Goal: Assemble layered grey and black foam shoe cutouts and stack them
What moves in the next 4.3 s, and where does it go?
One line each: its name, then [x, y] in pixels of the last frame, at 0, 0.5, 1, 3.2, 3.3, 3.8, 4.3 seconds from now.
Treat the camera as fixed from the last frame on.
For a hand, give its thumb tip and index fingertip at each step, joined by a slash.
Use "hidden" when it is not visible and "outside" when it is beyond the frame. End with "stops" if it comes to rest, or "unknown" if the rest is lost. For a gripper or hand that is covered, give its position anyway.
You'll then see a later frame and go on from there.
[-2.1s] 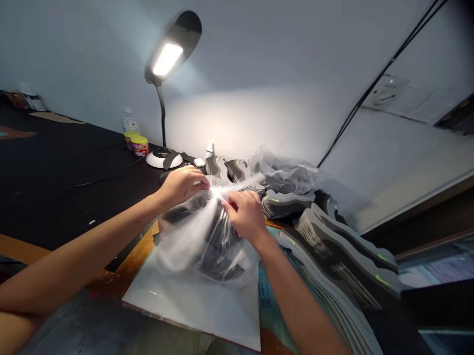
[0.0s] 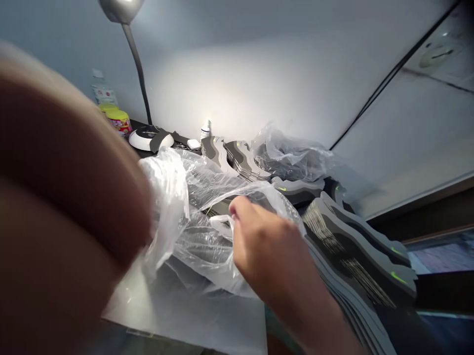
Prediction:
translucent white plastic bag: [207, 227] [217, 225] [216, 229] [214, 229] [215, 235] [216, 240] [218, 243]
bundle of blue-grey foam cutouts: hidden [225, 205] [230, 206] [259, 183] [263, 179] [260, 171] [261, 185]
right hand: [241, 219]/[232, 219] [237, 230]/[241, 205] [248, 235]/[244, 210] [269, 204]/[283, 152] [290, 205]/[307, 138] [310, 172]/[287, 144] [258, 217]/[277, 145]

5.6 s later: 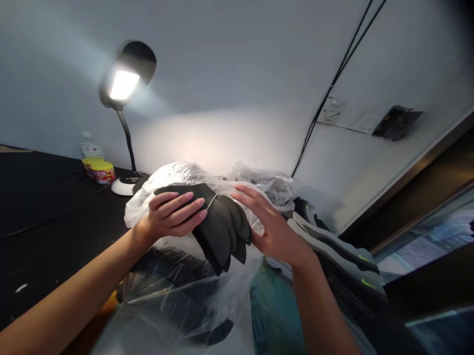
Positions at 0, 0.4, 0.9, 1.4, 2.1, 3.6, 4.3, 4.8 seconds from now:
translucent white plastic bag: [185, 276] [186, 276] [184, 278] [183, 260] [186, 276] [181, 271] stops
bundle of olive-grey foam cutouts: [209, 219] [207, 223] [207, 224] [202, 202] [204, 220] hidden hidden hidden
left hand: [197, 205]/[203, 214] [196, 212]/[201, 223] [201, 216]/[203, 224] [195, 203]/[204, 202] [195, 224]/[207, 226] [202, 234]/[220, 237] [205, 232]/[216, 239] [204, 230]/[220, 242]
right hand: [242, 225]/[231, 195] [257, 225]/[239, 238] [250, 226]/[236, 239] [304, 215]/[286, 219] [239, 273]/[237, 249] [237, 286]/[228, 255] [235, 288]/[226, 258] [240, 234]/[240, 240]

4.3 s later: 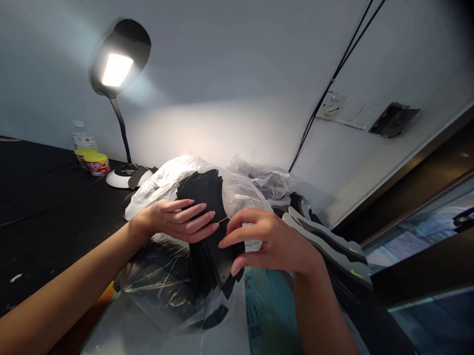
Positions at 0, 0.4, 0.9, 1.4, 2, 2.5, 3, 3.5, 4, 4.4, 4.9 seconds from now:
translucent white plastic bag: [178, 261] [178, 263] [177, 264] [177, 265] [183, 254] [178, 262] [183, 277] [180, 292] stops
bundle of black foam cutouts: [213, 229] [213, 230] [213, 231] [212, 228] [194, 209] [183, 265] [183, 265] [183, 265] [180, 258] [177, 271] [178, 268]
left hand: [202, 225]/[213, 232] [201, 223]/[216, 234] [202, 228]/[216, 238] [197, 226]/[217, 242] [180, 208]/[190, 198] [181, 248]/[193, 248] [133, 323]/[151, 314] outside/[144, 348] outside/[139, 351] [180, 277]/[192, 260] [171, 252]/[171, 258]
right hand: [230, 276]/[221, 249] [236, 226]/[235, 232] [238, 214]/[243, 224] [256, 238]/[247, 250] [223, 252]/[225, 235] outside/[204, 347] [192, 325]/[191, 342] [192, 311]/[205, 271] [201, 255]/[207, 251] [198, 269]/[197, 251] [191, 282]/[189, 278]

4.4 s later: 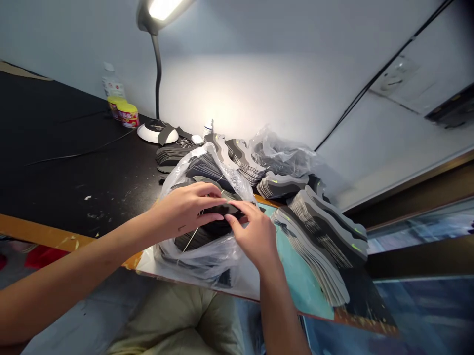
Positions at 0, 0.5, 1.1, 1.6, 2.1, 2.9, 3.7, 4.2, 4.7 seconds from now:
left hand: [220, 215]/[227, 206] [212, 196]/[207, 203] [210, 211]/[212, 206] [202, 213]/[210, 205] [200, 214]/[210, 202] [183, 204]/[188, 186] [172, 206]/[179, 201] [170, 211]/[176, 217] [163, 218]/[173, 223]
right hand: [229, 215]/[227, 202] [225, 222]/[223, 218] [233, 231]/[225, 226] [234, 233]/[234, 223] [231, 222]/[232, 217] [230, 238]/[233, 231] [225, 241]/[220, 238] unknown

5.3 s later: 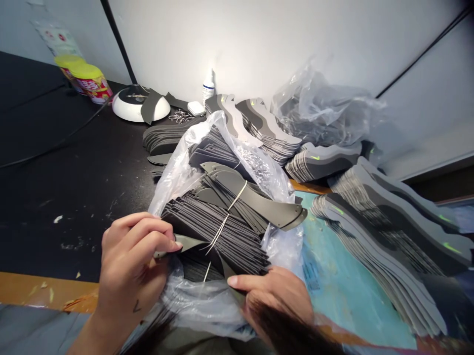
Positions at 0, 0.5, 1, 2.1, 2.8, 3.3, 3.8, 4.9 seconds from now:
translucent white plastic bag: [222, 237] [236, 245] [225, 245] [259, 208] [246, 238] [241, 228] [231, 227] [243, 259]
left hand: [162, 245]/[174, 252] [183, 285]/[193, 288] [204, 169]/[202, 142] unknown

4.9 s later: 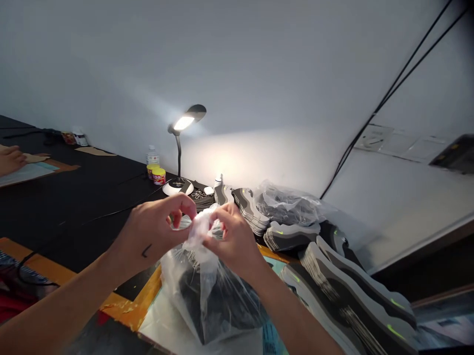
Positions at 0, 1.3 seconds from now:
translucent white plastic bag: [211, 281] [221, 268]
left hand: [189, 223]/[185, 215] [202, 237]/[210, 220]
right hand: [201, 234]/[210, 230] outside/[292, 353]

